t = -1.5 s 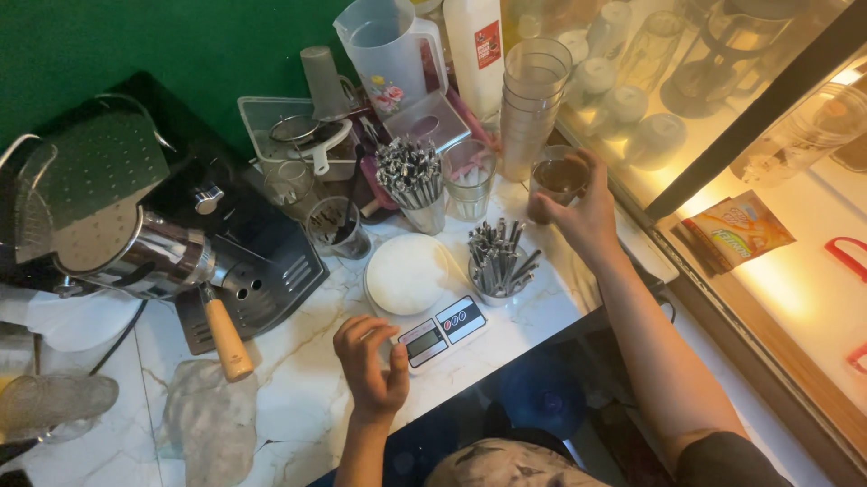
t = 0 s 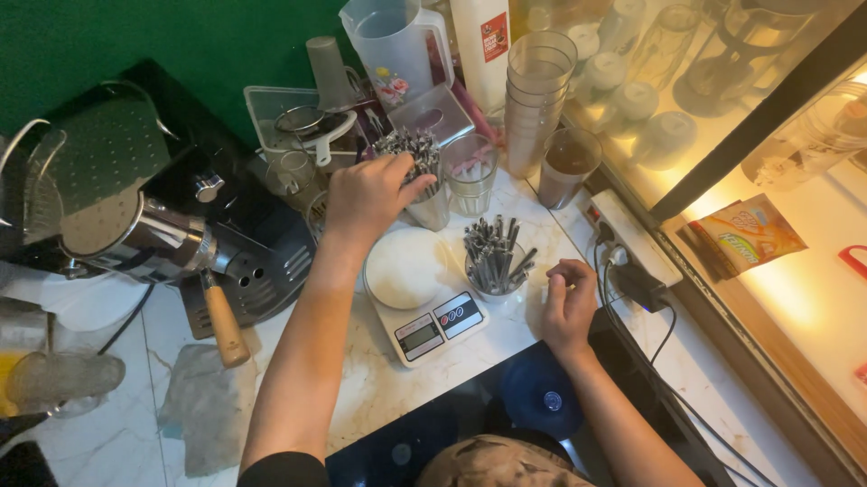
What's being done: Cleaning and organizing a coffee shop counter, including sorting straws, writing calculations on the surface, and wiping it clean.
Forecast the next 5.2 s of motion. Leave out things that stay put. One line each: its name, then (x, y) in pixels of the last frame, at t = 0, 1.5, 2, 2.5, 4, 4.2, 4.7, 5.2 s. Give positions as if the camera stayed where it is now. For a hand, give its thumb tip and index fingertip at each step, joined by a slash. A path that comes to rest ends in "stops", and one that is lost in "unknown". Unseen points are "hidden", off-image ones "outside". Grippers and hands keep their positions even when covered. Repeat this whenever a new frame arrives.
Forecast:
clear cup of wrapped black straws: (496, 260) (496, 260) (496, 260) (496, 260) (506, 258) (513, 245) (517, 239) (498, 252)
bunch of wrapped black straws: hidden (414, 121) (333, 229) hidden (559, 206) (556, 212) hidden hidden
left hand: (433, 180)/(401, 177) (427, 104)/(407, 108) (221, 144)/(200, 183) outside (523, 237)/(506, 204) (513, 246)/(498, 199) (510, 244)/(501, 170) (464, 265)/(452, 187)
right hand: (557, 276)/(565, 263) (555, 271)/(568, 257) (564, 275)/(575, 259) (503, 471)/(501, 406) (538, 195)/(527, 219) (538, 204)/(530, 212) (536, 218)/(550, 159) (498, 250)/(495, 203)

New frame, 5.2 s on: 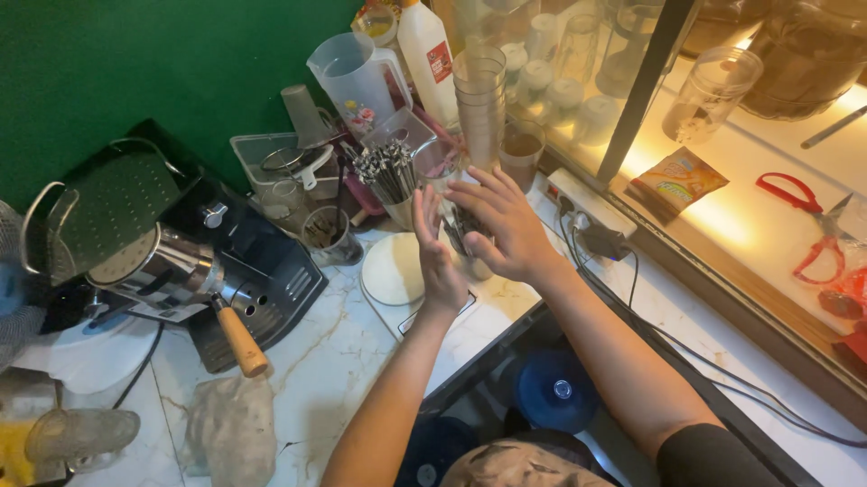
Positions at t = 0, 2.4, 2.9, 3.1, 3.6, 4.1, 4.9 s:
clear cup of wrapped black straws: (462, 235) outside outside stops
white marker pen: (833, 129) (833, 129) (833, 129) (833, 129) (807, 109) hidden hidden
right hand: (463, 234)/(452, 196) (831, 103)/outside outside (792, 108)/(803, 105) (771, 122)/(784, 114) (760, 138)/(777, 133) (730, 137)/(780, 114)

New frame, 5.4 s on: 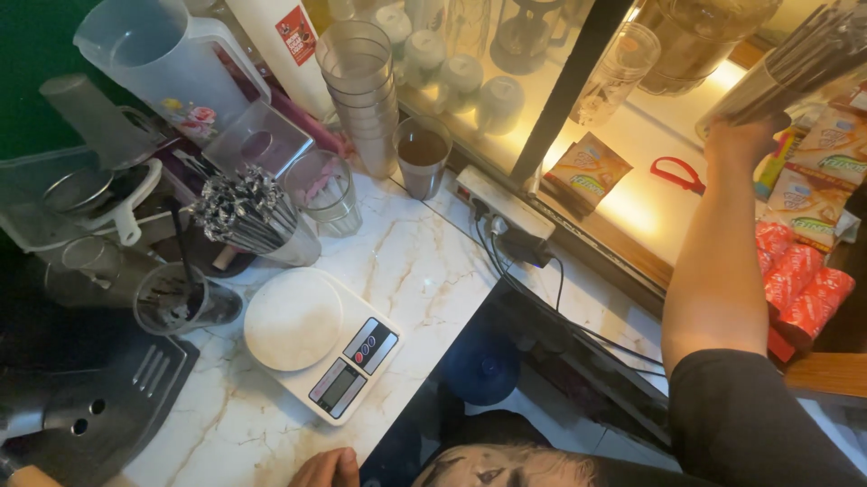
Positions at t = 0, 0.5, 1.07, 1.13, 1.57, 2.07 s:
clear cup of wrapped black straws: (779, 78) (764, 55) (700, 63) hidden hidden hidden
clear cup of wrapped black straws: (256, 221) (256, 221) (256, 221) (256, 221) (256, 221) (240, 228)
left hand: (347, 450)/(344, 452) (341, 447)/(346, 453) (341, 440)/(350, 447) (342, 442)/(349, 450) (315, 470)/outside (308, 486)/outside
right hand: (720, 113)/(775, 103) (734, 82)/(783, 85) unknown

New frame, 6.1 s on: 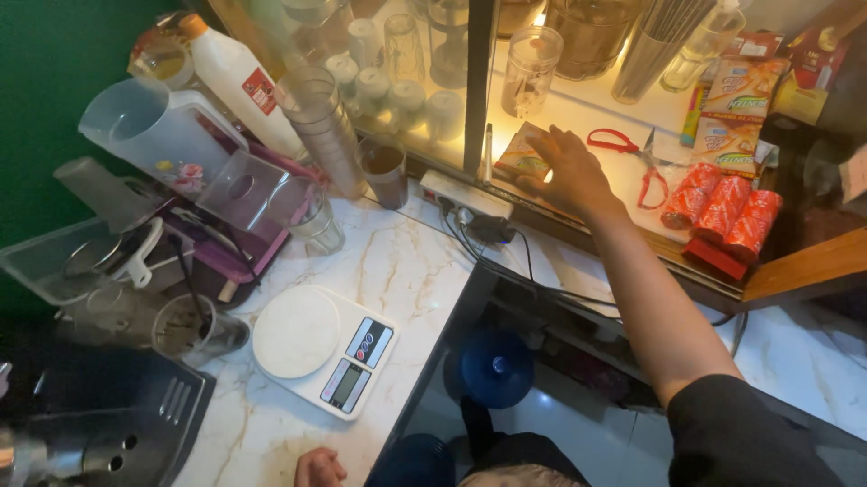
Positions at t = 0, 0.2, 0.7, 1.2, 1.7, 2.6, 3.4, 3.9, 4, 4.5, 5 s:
folded strip of orange sachets: (523, 154) (528, 145) (491, 364) outside outside (470, 399) (583, 172) (583, 172) hidden hidden hidden
white marker pen: (488, 150) (488, 150) (488, 150) (488, 150) (488, 150) (488, 150) (488, 150) (495, 150) (530, 199) outside outside
right hand: (523, 173)/(531, 133) (529, 166)/(530, 139) (512, 380)/(473, 345) outside outside (465, 467)/(459, 444) (506, 167)/(488, 149) (514, 156)/(527, 145) (528, 184)/(545, 175) outside outside

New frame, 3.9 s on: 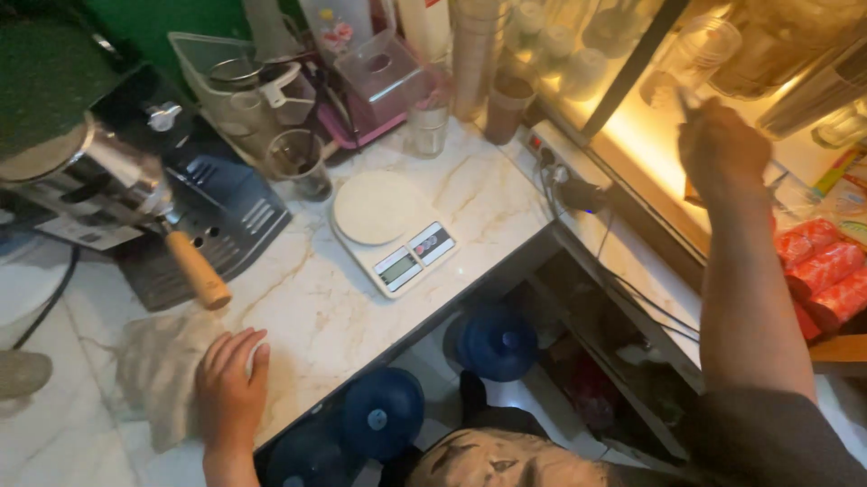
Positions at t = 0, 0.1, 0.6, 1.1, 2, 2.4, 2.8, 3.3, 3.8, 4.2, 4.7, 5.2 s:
white marker pen: (684, 104) (713, 152) (270, 422) (239, 426) (250, 351) (260, 348) (258, 347) (256, 347) (257, 356) (250, 372) (256, 355) (265, 336)
black marker cap: hidden hidden hidden (233, 419) (173, 416) (167, 417) (172, 416) (171, 417) (176, 411) stops
left hand: (268, 344)/(264, 335) (245, 353)/(237, 343) (243, 406)/(244, 411) (211, 403)/(234, 427) (185, 416)/(170, 418) (179, 416)/(164, 416) (184, 414)/(170, 414) (182, 416)/(170, 416) (187, 412)/(173, 411) stops
right hand: (682, 128)/(701, 123) (695, 152)/(717, 151) (288, 397)/(281, 404) (258, 400)/(258, 408) (253, 330)/(264, 331) (264, 325)/(275, 327) (261, 326)/(273, 326) (262, 322)/(274, 325) (264, 327)/(276, 326) (257, 352)/(270, 344) (259, 333)/(276, 328) (270, 314)/(284, 313)

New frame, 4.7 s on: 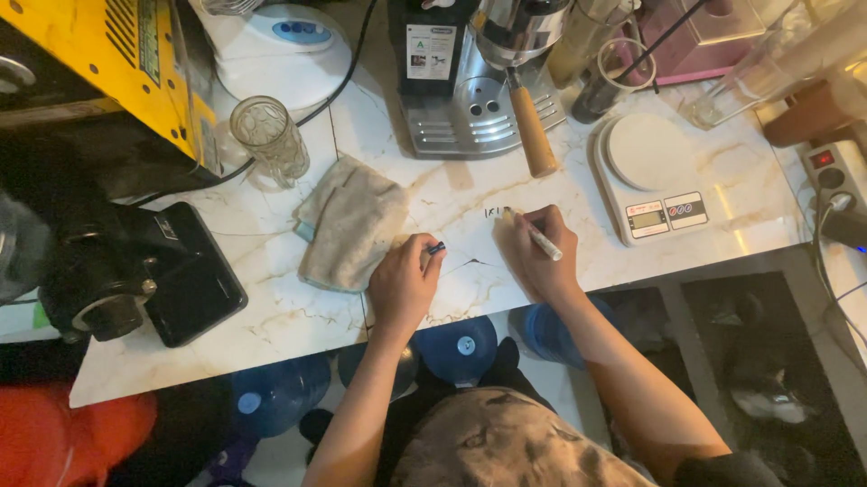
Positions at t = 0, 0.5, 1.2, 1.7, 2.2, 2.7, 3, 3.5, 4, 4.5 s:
white marker pen: (536, 235) (555, 222) (549, 226) (541, 244) (518, 250) (515, 252) (520, 254) (526, 253) (534, 252) (547, 251)
left hand: (443, 254)/(431, 244) (443, 254)/(430, 246) (444, 256)/(428, 252) (445, 256)/(430, 248) (438, 255)/(433, 245) (449, 260)/(448, 248) stops
right hand: (517, 220)/(529, 224) (537, 208)/(543, 214) (530, 213)/(540, 218) (523, 230)/(526, 222) (495, 239)/(507, 240) (495, 241)/(506, 241) (498, 245)/(506, 242) (506, 240)/(516, 243) (512, 238)/(523, 242) (530, 235)/(534, 240)

